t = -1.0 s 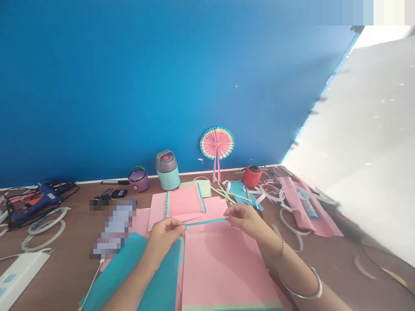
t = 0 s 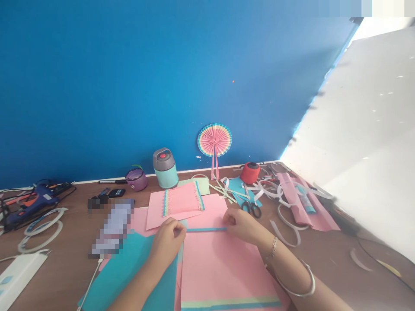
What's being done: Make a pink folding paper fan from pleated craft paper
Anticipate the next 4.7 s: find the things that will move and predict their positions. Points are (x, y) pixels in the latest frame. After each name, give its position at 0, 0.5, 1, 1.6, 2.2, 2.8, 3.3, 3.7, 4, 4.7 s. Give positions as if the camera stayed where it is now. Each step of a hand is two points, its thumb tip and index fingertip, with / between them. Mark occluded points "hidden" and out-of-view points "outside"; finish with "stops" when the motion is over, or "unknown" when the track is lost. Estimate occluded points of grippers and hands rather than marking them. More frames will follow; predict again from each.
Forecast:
pink paper sheet with striped border: (222, 264) (222, 264) (222, 264) (222, 264) (222, 264) (222, 264) (222, 264) (222, 264) (222, 264) (215, 259)
long blue paper strip: (206, 230) (206, 230) (207, 229) (207, 229) (207, 229) (207, 229) (206, 229) (209, 229) (210, 229) (184, 235)
left hand: (181, 230)/(183, 236) (181, 230)/(183, 236) (181, 231)/(182, 236) (180, 232)/(183, 237) (180, 231)/(182, 237) (180, 232)/(182, 237) (175, 230)/(179, 229) (203, 254)/(210, 235) (205, 257)/(211, 234) (194, 251)/(203, 232)
right hand: (234, 230)/(226, 225) (234, 231)/(226, 226) (234, 231)/(225, 226) (234, 232)/(225, 226) (235, 231)/(225, 226) (235, 232)/(225, 226) (236, 232)/(225, 226) (235, 232)/(225, 226) (233, 232)/(224, 226) (241, 217)/(238, 223)

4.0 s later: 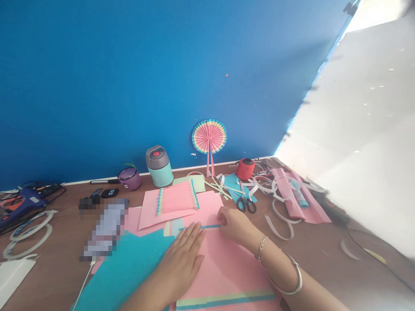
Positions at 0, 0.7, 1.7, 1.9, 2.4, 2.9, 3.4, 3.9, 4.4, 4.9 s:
pink paper sheet with striped border: (218, 261) (210, 255) (204, 254) (204, 254) (201, 262) stops
long blue paper strip: (204, 227) (177, 234) stops
short blue paper strip: hidden hidden (234, 195) (223, 198) (209, 219) (208, 220) (207, 223) (209, 219) (209, 224) (207, 226)
left hand: (200, 254)/(207, 231) (190, 248)/(198, 230) (180, 250)/(200, 236) (192, 256)/(209, 244) (198, 255)/(205, 256) (196, 254)/(204, 252) (194, 255)/(205, 251) (195, 252)/(206, 250) (193, 256)/(208, 248) (193, 256)/(208, 249)
right hand: (228, 228)/(220, 222) (236, 213)/(233, 219) (237, 191)/(230, 190) (228, 200)/(218, 197) (216, 219)/(207, 220) (215, 220)/(208, 220) (215, 222)/(207, 222) (216, 219)/(210, 211) (217, 223)/(210, 214) (217, 224)/(209, 215)

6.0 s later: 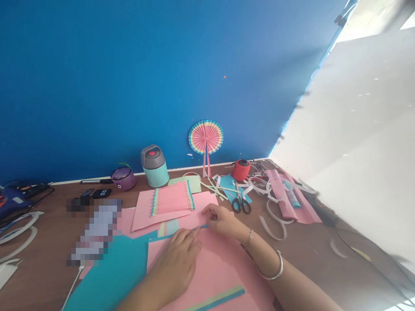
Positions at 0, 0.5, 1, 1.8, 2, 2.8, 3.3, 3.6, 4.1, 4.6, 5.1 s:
pink paper sheet with striped border: (196, 264) (196, 264) (196, 264) (196, 264) (196, 264) (196, 262) (196, 261) (198, 256) (209, 255) stops
short blue paper strip: (204, 226) (204, 226) (205, 226) (204, 226) (203, 226) (205, 224) (210, 224) (231, 219) stops
pale green paper strip: hidden hidden hidden hidden hidden hidden hidden (212, 188) (206, 182) (184, 216) (183, 224)
left hand: (191, 257)/(200, 253) (193, 258)/(202, 248) (194, 258)/(201, 247) (190, 259)/(201, 249) (190, 259)/(201, 250) (188, 259)/(200, 248) (187, 252)/(198, 255) (191, 256)/(205, 251) (210, 283)/(215, 258) (168, 211)/(173, 214) (174, 220)/(170, 230)
right hand: (213, 224)/(203, 217) (215, 225)/(205, 217) (215, 224)/(207, 216) (209, 224)/(216, 222) (203, 226)/(213, 219) (211, 220)/(216, 224) (218, 225)/(216, 221) (228, 194)/(222, 195) (211, 185)/(209, 187) (200, 216)/(198, 220) (199, 223)/(196, 226)

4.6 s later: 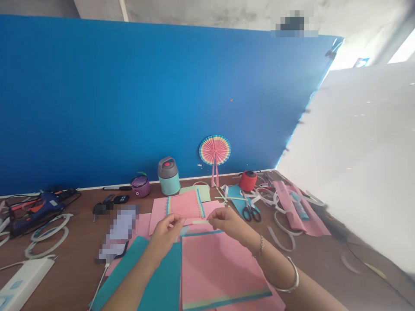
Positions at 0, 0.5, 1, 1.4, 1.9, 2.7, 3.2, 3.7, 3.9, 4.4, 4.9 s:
pale green paper strip: (198, 222) (197, 229) (196, 234) stops
left hand: (183, 217)/(187, 220) (188, 226)/(185, 235) (181, 234)/(182, 240) (180, 235)/(181, 242) stops
right hand: (211, 223)/(210, 227) (210, 230)/(207, 233) (216, 235)/(208, 232) (216, 237)/(208, 232) (215, 237)/(208, 233) (215, 236)/(207, 232) (215, 236)/(207, 233) (214, 236)/(207, 232) (214, 237)/(206, 233) (215, 237)/(207, 232) (219, 234)/(211, 228)

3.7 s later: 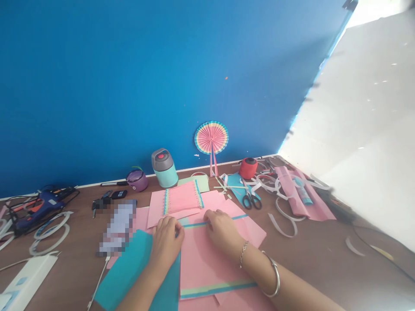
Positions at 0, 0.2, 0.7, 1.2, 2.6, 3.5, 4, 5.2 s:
pink paper sheet with striped border: (218, 253) (218, 253) (218, 253) (219, 249) (217, 249) (212, 255) (207, 259) (207, 259)
pale green paper strip: (195, 227) (195, 227) (195, 227) (196, 226) (198, 226) (180, 238) stops
pale green paper strip: (220, 183) (220, 183) (220, 183) (220, 183) (220, 183) (222, 184) (218, 209) (213, 218)
left hand: (178, 228)/(179, 233) (178, 228)/(179, 233) (178, 229)/(179, 233) (178, 228)/(179, 233) (176, 223)/(174, 231) (208, 267)/(216, 243) (196, 213)/(197, 198) (201, 229)/(207, 231)
right hand: (214, 226)/(207, 222) (213, 226)/(206, 223) (214, 226)/(206, 222) (219, 223)/(211, 218) (238, 203)/(234, 206) (225, 189)/(227, 191) (231, 212)/(237, 213) (223, 215)/(223, 219)

